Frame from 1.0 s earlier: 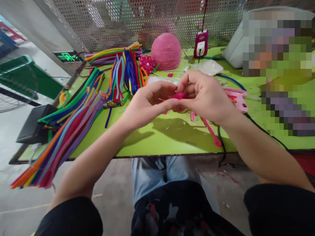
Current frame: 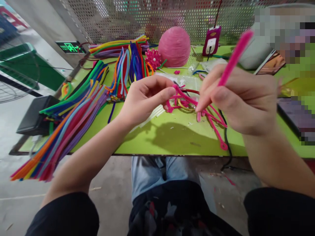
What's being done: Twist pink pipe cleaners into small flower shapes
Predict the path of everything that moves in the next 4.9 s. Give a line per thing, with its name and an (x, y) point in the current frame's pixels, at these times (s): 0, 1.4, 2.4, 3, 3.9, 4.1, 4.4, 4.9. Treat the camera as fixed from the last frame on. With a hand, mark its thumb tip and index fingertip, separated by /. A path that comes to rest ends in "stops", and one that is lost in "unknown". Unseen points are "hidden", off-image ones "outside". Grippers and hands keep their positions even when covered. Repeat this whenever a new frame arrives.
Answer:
pink pipe cleaner: (209, 95) (189, 92) (171, 82) (173, 79) (166, 83) (165, 83) (162, 86) (160, 90)
left hand: (180, 88)/(172, 90) (185, 94)/(180, 98) (178, 77)/(168, 83) (175, 91)/(172, 76) (171, 78)/(165, 76) (170, 79)/(164, 76) (166, 76)/(159, 72) (160, 70)/(152, 68)
right hand: (204, 90)/(197, 111) (195, 63)/(193, 51) (160, 101)/(172, 97) (176, 94)/(184, 98) (174, 106)/(170, 100) (170, 101)/(172, 105) (174, 107)/(170, 110) (170, 109)/(169, 106)

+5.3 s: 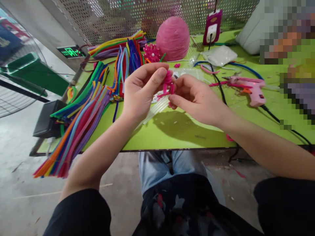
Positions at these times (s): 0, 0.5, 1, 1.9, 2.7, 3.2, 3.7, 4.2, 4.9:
pink pipe cleaner: (168, 82) (173, 80) (176, 90) (174, 94) (181, 92) (179, 83) (177, 84) (180, 79) (206, 69)
left hand: (166, 69)/(166, 67) (176, 85)/(171, 70) (179, 88)/(175, 79) (180, 97)/(172, 101) (180, 98)/(184, 88) (180, 81)/(175, 93) (183, 81)/(168, 92) (175, 82)/(164, 93) (162, 77)/(156, 84)
right hand: (165, 97)/(173, 95) (173, 90)/(180, 101) (183, 84)/(181, 82) (174, 93)/(179, 94) (177, 86)/(185, 85) (186, 93)/(183, 98) (176, 85)/(184, 86) (169, 94)/(176, 90) (209, 68)/(228, 81)

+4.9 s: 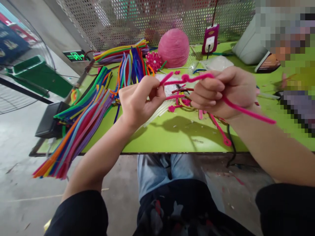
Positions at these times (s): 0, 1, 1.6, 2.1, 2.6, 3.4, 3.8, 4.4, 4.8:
pink pipe cleaner: (202, 78) (178, 98) (178, 97) (176, 91) (176, 95) (181, 97) (183, 98) (184, 103) (184, 101)
translucent glue stick: (129, 109) (129, 109) (129, 109) hidden hidden hidden (191, 105) (201, 109) (210, 112)
left hand: (162, 84)/(156, 90) (182, 95)/(170, 100) (178, 98)/(169, 106) (167, 89)/(163, 96) (167, 95)/(164, 99) (142, 101)/(140, 104) (181, 103)/(174, 111) (184, 114)/(178, 116) (184, 117)/(177, 119)
right hand: (204, 78)/(222, 90) (177, 93)/(184, 101) (172, 101)/(182, 108) (181, 90)/(184, 92) (181, 92)/(177, 98) (188, 92)/(187, 96) (185, 97)/(183, 100) (186, 95)/(186, 97) (187, 93)/(188, 96)

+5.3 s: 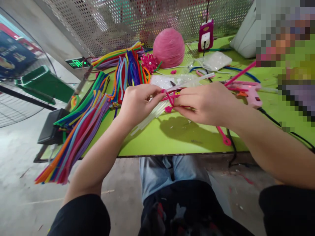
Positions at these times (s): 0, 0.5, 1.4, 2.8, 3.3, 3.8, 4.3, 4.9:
pink pipe cleaner: (170, 98) (174, 102) (171, 101) (178, 106) (156, 86) (178, 98) (168, 90) (173, 88)
translucent glue stick: (190, 83) (187, 105) (174, 91) (199, 108) (163, 56) (190, 102) (193, 79) (197, 75)
left hand: (164, 96)/(162, 98) (169, 107)/(168, 109) (163, 99)/(157, 103) (173, 111)/(170, 112) (153, 74)/(140, 85) (165, 106)/(160, 110) (167, 94)/(158, 98) (167, 94)/(160, 100)
right hand: (176, 105)/(177, 107) (176, 96)/(174, 99) (178, 105)/(188, 111) (181, 95)/(184, 99) (171, 110)/(172, 106) (190, 78)/(188, 87) (176, 99)/(175, 102) (182, 94)/(173, 77)

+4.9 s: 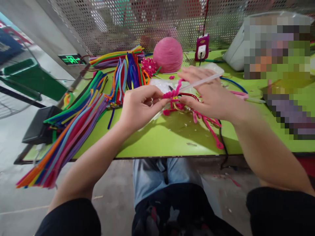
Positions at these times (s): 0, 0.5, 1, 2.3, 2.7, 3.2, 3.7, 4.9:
pink pipe cleaner: (173, 92) (174, 94) (169, 90) (173, 88) (185, 76) (174, 92) (178, 92) (180, 88)
translucent glue stick: (197, 83) (199, 84) (195, 78) (194, 63) (196, 64) hidden hidden hidden
left hand: (167, 98)/(160, 103) (168, 101)/(162, 106) (167, 93)/(154, 103) (172, 90)/(164, 100) (172, 89)/(162, 96) (173, 94)/(173, 89) (165, 86)/(163, 84) (176, 98)/(173, 97)
right hand: (180, 98)/(173, 82) (177, 96)/(170, 95) (181, 99)/(172, 104) (168, 93)/(173, 101) (183, 70)/(189, 90) (167, 98)/(174, 109) (181, 105)/(189, 109) (164, 92)/(179, 100)

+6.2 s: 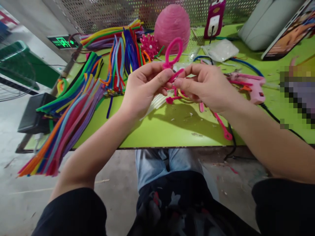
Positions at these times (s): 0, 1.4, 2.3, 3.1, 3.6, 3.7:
pink pipe cleaner: (172, 58) (177, 74) stops
left hand: (172, 71)/(168, 72) (173, 71)/(174, 77) (179, 76)/(179, 79) (181, 78)/(179, 81) (181, 77)/(182, 79) (179, 75)/(180, 77)
right hand: (166, 85)/(178, 83) (186, 70)/(187, 74) (186, 71)/(184, 68) (186, 71)/(181, 77) (186, 72)/(182, 73) (182, 75)/(184, 80)

